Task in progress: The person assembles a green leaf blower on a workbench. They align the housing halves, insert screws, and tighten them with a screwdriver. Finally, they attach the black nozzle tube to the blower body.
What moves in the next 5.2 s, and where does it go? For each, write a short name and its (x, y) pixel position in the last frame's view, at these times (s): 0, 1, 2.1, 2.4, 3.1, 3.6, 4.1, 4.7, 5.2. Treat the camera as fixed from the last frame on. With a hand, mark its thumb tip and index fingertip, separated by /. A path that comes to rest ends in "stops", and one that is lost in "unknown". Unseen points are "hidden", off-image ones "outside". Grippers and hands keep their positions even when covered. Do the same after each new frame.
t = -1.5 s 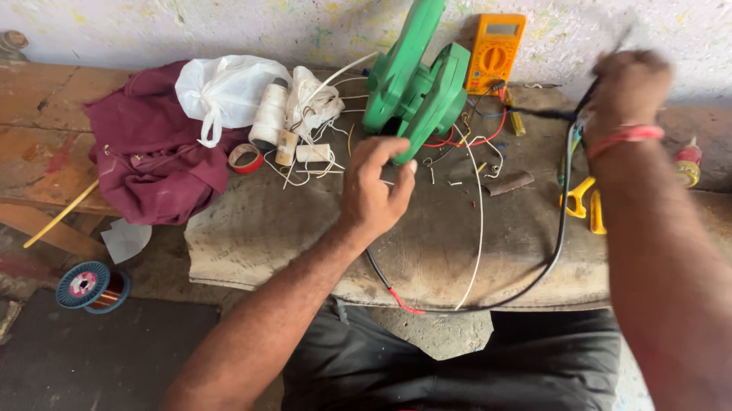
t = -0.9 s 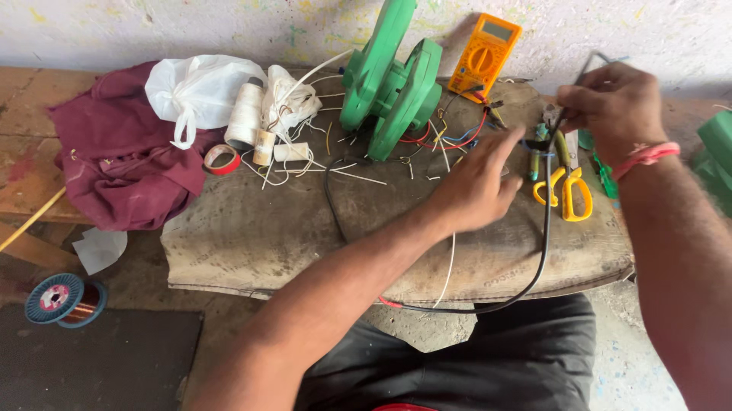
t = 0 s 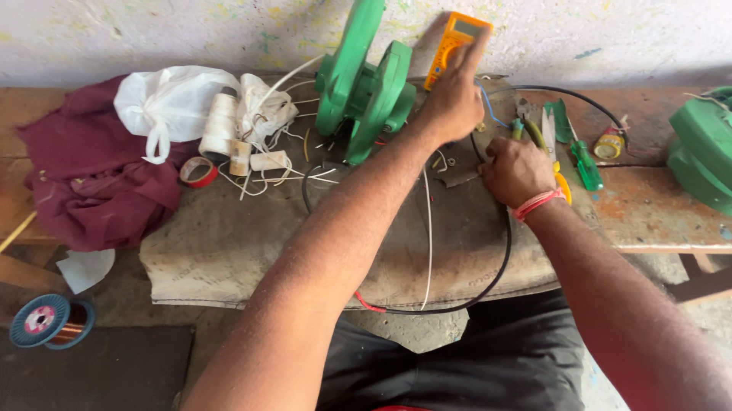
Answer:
green blower without nozzle: (361, 89) (361, 89) (361, 89) (361, 89) (361, 89) (361, 89) (338, 72) (349, 72) (342, 58)
black power cable with red tape: (494, 281) (473, 328) (490, 262) (448, 242) (291, 161) (274, 152) (297, 92) (305, 92) (290, 80)
left hand: (476, 90)/(486, 32) (421, 116)/(414, 112) (244, 86)/(262, 112) (397, 233)/(437, 204) outside/(165, 27) (134, 54)/(117, 28) (369, 99)/(373, 98) (388, 132)/(385, 124) (371, 133)/(339, 106)
right hand: (483, 167)/(492, 153) (494, 342)/(465, 330) (462, 194)/(448, 199) (516, 177)/(510, 156) (393, 153)/(396, 122) (387, 92)/(401, 74) (400, 116)/(401, 74) (371, 91)/(371, 92) (334, 107)/(350, 67)

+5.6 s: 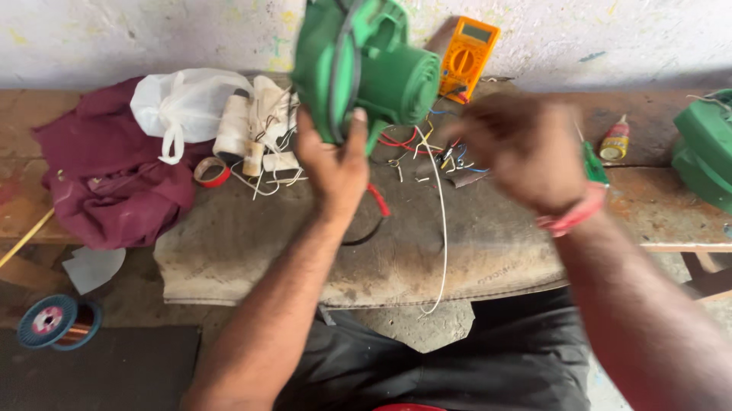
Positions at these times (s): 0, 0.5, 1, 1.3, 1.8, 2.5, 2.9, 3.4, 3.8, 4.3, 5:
green blower without nozzle: (360, 71) (274, 53) (220, 72) (156, 84) (200, 98) (350, 107) (611, 124) outside outside (715, 142) (685, 122)
black power cable with red tape: (340, 86) (219, 89) (149, 108) (66, 167) (99, 170) (260, 137) (589, 52) outside outside (706, 148) (651, 207)
green blower with black nozzle: (705, 148) (711, 144) (669, 167) (625, 193) (435, 119) (421, 133) stops
strip of black tape: hidden hidden hidden hidden (461, 53) (448, 65) (442, 71) stops
left hand: (356, 111)/(332, 90) (268, 88)/(243, 80) (222, 111)/(206, 105) (162, 137)/(149, 125) (211, 166)/(205, 157) (320, 182)/(304, 159) (537, 226)/(548, 183) (512, 324)/(523, 283) (335, 209)/(334, 191) (332, 201)/(329, 188) (336, 146)/(337, 145)
right hand: (469, 145)/(482, 125) (660, 127)/(690, 110) unknown

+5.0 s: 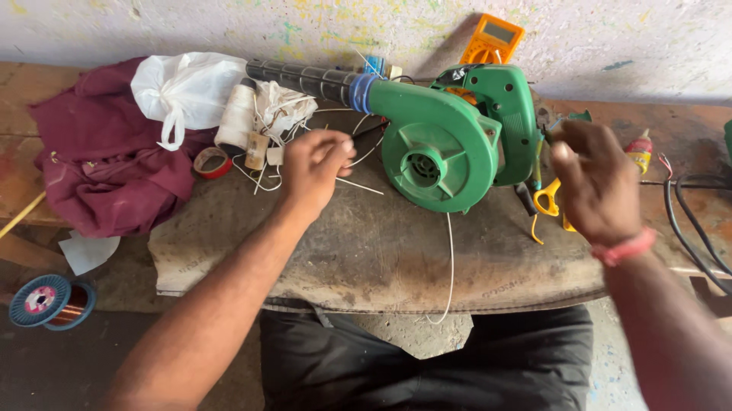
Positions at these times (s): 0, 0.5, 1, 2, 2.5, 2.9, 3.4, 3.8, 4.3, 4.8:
green blower with black nozzle: (437, 135) (423, 99) (430, 74) (452, 85) (452, 87) (449, 88) (439, 107) (443, 105) (443, 100) (448, 98)
left hand: (349, 144)/(349, 143) (336, 83)/(353, 75) (351, 88)/(361, 78) (396, 97)/(400, 70) (397, 86)/(396, 79) (390, 65)/(386, 57) (370, 67)/(362, 74) (307, 84)/(300, 87) (358, 157)/(358, 148) (378, 98)/(381, 68)
right hand: (563, 148)/(570, 129) (481, 111)/(486, 81) (476, 96)/(483, 69) (481, 107)/(483, 80) (476, 105)/(481, 76) (476, 103)/(480, 73) (474, 103)/(483, 83) (478, 103)/(485, 84) (480, 107)/(484, 81) (488, 104)/(490, 83)

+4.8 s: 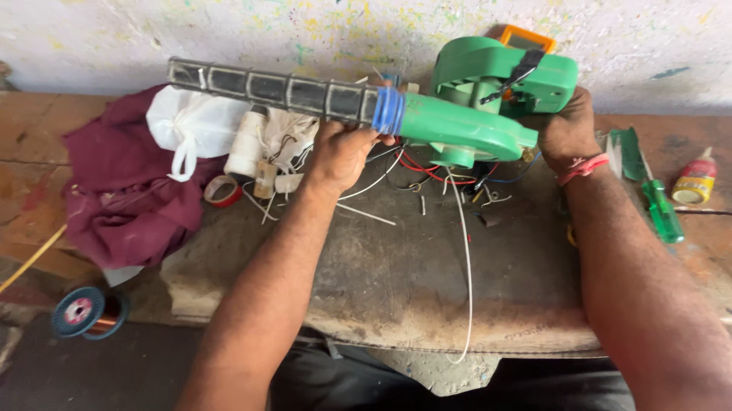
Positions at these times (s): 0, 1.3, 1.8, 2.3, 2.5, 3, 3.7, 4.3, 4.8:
green blower with black nozzle: (463, 118) (462, 103) stops
strip of blue tape: hidden (406, 216) (379, 193) (384, 173) (373, 167) (370, 154) (359, 202) (337, 205) (339, 199)
left hand: (381, 123)/(384, 88) (384, 219)/(390, 219) (363, 203)/(358, 196) (365, 190)/(362, 185) (369, 193)/(371, 183) (360, 186)/(362, 180) (345, 228)/(344, 221) (336, 228)/(336, 207) (332, 226)/(330, 220)
right hand: (516, 116)/(518, 93) (502, 95)/(530, 62) (507, 99)/(524, 63) (504, 103)/(522, 65) (503, 101)/(521, 65) (506, 104)/(520, 68) stops

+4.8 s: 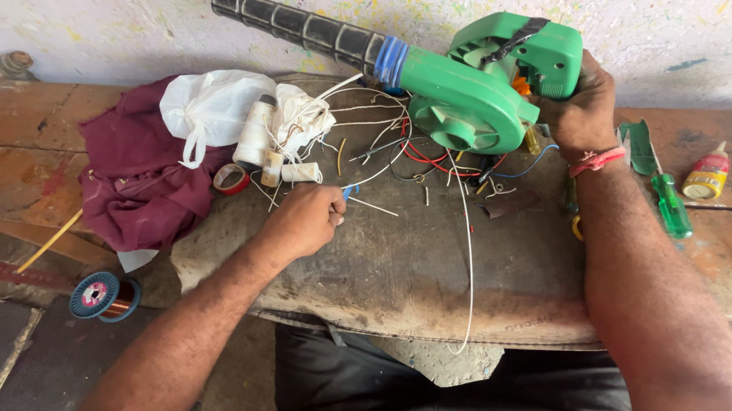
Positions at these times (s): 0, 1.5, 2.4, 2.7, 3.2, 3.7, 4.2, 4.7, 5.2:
green blower with black nozzle: (469, 96) (486, 99) (466, 98) (469, 99) (470, 103) (469, 105) (469, 102) (479, 108) (480, 109)
strip of black tape: (519, 38) (526, 42) (334, 186) (329, 207) (337, 206) (344, 205) (352, 204) stops
length of blue wrapping tape: (391, 62) (391, 62) (391, 62) (391, 62) (391, 62) (391, 62) (391, 62) (391, 62) (384, 95)
left hand: (341, 218)/(340, 213) (510, 80)/(485, 58) (317, 195)/(315, 186) (310, 206)/(316, 197) (362, 138)/(371, 109) (358, 96)/(379, 68) (370, 108)/(386, 101) (391, 113)/(398, 105) (397, 109)/(405, 115)
right hand: (523, 98)/(533, 60) (522, 100)/(534, 62) (522, 102)/(533, 63) (524, 102)/(536, 64) (526, 111)/(536, 71) (527, 109)/(535, 72) (527, 104)/(533, 82) (528, 108)/(532, 76) (526, 107)/(531, 76)

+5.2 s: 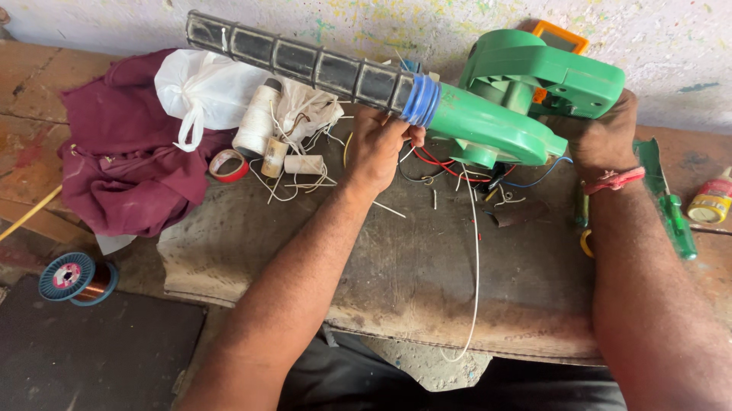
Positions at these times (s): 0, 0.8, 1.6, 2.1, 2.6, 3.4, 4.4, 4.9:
green blower with black nozzle: (498, 116) (492, 110) (480, 111) (483, 117) (483, 120) (495, 128) (486, 120) (488, 101)
length of blue wrapping tape: (421, 100) (413, 91) (410, 95) (412, 104) (415, 111) (452, 112) (407, 125) (389, 113)
left hand: (412, 108)/(420, 115) (411, 89)/(416, 100) (428, 8)/(400, 15) (420, 78)/(411, 82) (414, 88)/(425, 80) (440, 62)/(449, 28) (380, 174)/(385, 167) (362, 139)/(369, 133)

